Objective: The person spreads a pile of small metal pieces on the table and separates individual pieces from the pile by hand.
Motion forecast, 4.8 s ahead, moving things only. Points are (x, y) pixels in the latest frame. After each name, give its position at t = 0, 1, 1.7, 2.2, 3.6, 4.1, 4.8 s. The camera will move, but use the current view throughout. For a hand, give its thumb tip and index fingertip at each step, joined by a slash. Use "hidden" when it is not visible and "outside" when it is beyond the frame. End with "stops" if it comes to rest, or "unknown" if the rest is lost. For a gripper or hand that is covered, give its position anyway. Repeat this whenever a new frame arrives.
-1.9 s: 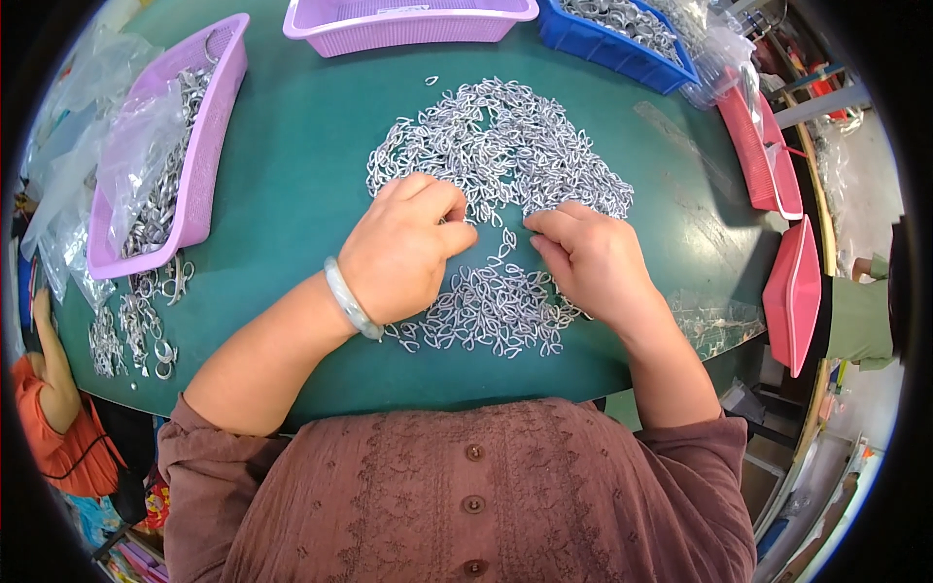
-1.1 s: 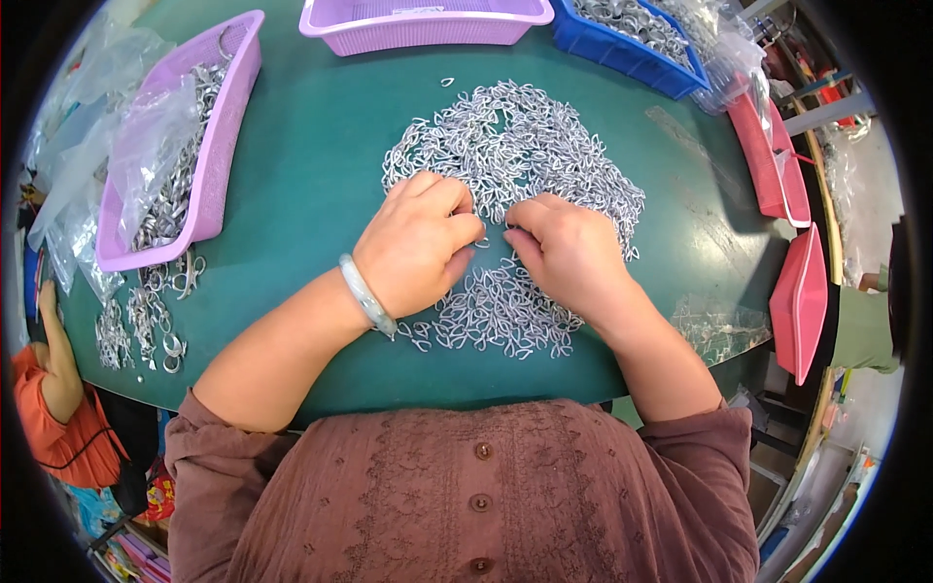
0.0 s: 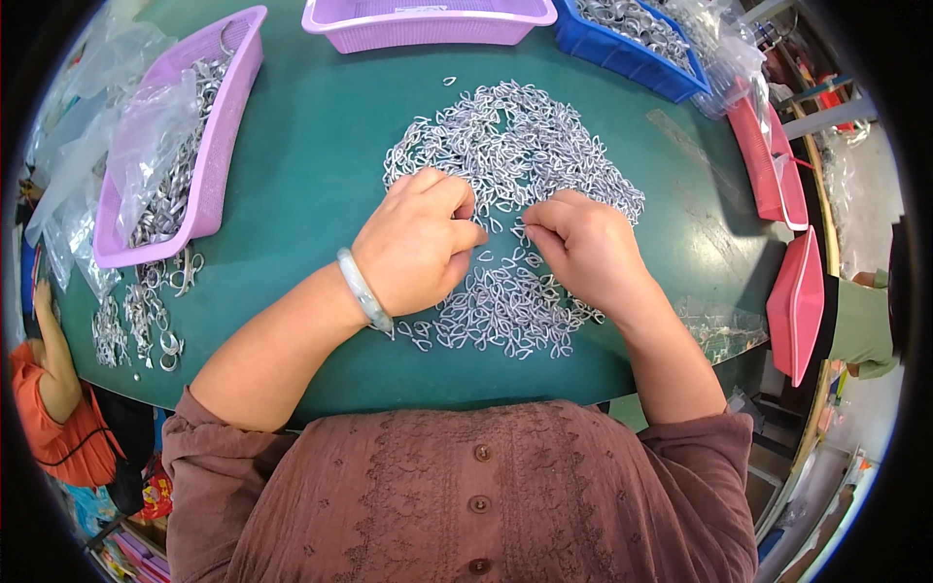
pile of small silver metal loops: (512, 185) (516, 186) (508, 177) (507, 181) (502, 187) (496, 187) (494, 177)
left hand: (459, 252)/(481, 240) (426, 210)/(458, 202) (405, 235)/(441, 221) (421, 261)/(427, 245) (396, 256)/(403, 253) (377, 281)/(407, 279) (367, 244)/(361, 235)
right hand: (533, 230)/(528, 225) (508, 233)/(501, 231) (464, 232)/(472, 224) (488, 221)/(491, 223) (471, 267)/(470, 253) (469, 277)/(460, 268) (414, 252)/(431, 244)

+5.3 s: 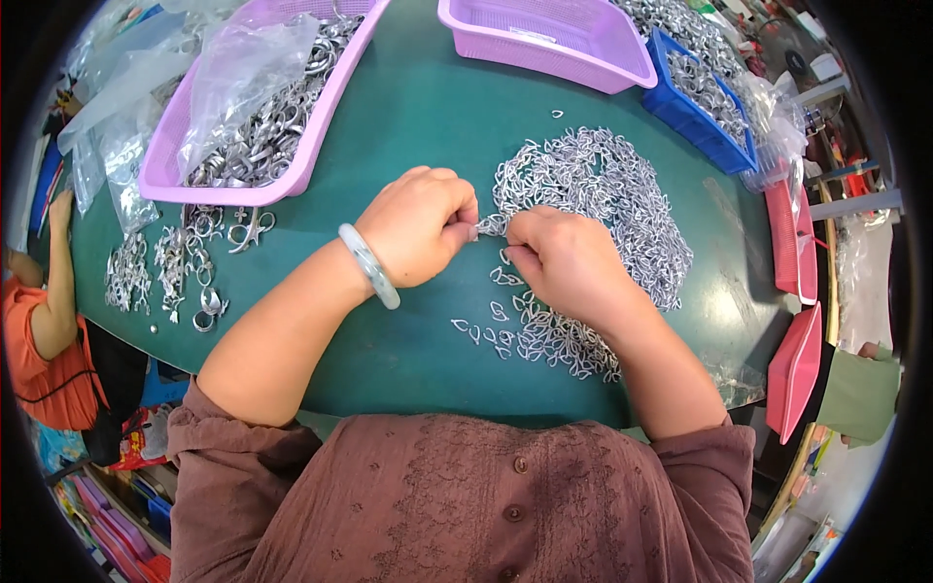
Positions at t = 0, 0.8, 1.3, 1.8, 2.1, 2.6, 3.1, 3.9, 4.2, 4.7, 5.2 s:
small tangle of silver metal loops: (490, 226) (470, 227) (466, 231) (464, 232) (469, 250) hidden hidden hidden hidden hidden hidden
left hand: (463, 231)/(459, 224) (445, 217)/(447, 205) (439, 208)/(434, 200) (423, 205)/(431, 195) (443, 228)/(461, 220) (449, 247)/(473, 243) (442, 238)/(478, 240) (449, 239)/(486, 243) (448, 233)/(483, 238) (453, 259)/(491, 265) (463, 260)/(504, 266)
right hand: (514, 253)/(514, 241) (490, 219)/(495, 223) (484, 228)/(478, 223) (509, 255)/(481, 234) (526, 261)/(506, 241) (526, 291)/(508, 273) (543, 263)/(527, 242) (523, 265)/(517, 252) (528, 264)/(528, 262) (531, 263)/(532, 262) (555, 285)/(542, 268)

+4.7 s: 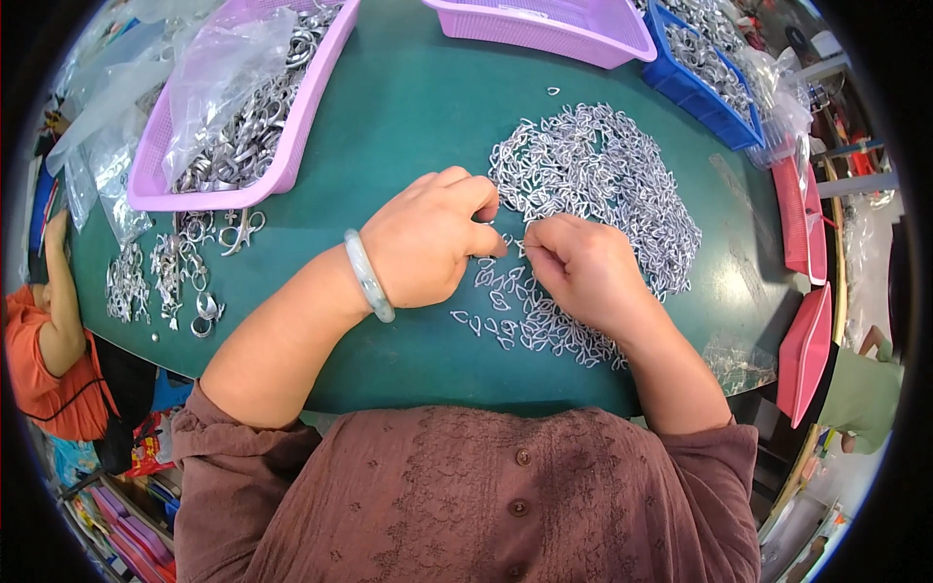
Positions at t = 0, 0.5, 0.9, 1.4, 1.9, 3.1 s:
left hand: (452, 248)/(492, 253) (463, 249)/(505, 253) (460, 249)/(505, 254) (461, 247)/(499, 250) (473, 242)/(506, 242) (466, 232)/(507, 231)
right hand: (533, 249)/(534, 248) (560, 270)/(546, 253) (538, 236)/(532, 226) (560, 231)/(552, 219) (565, 273)/(555, 261) (570, 247)/(554, 231)

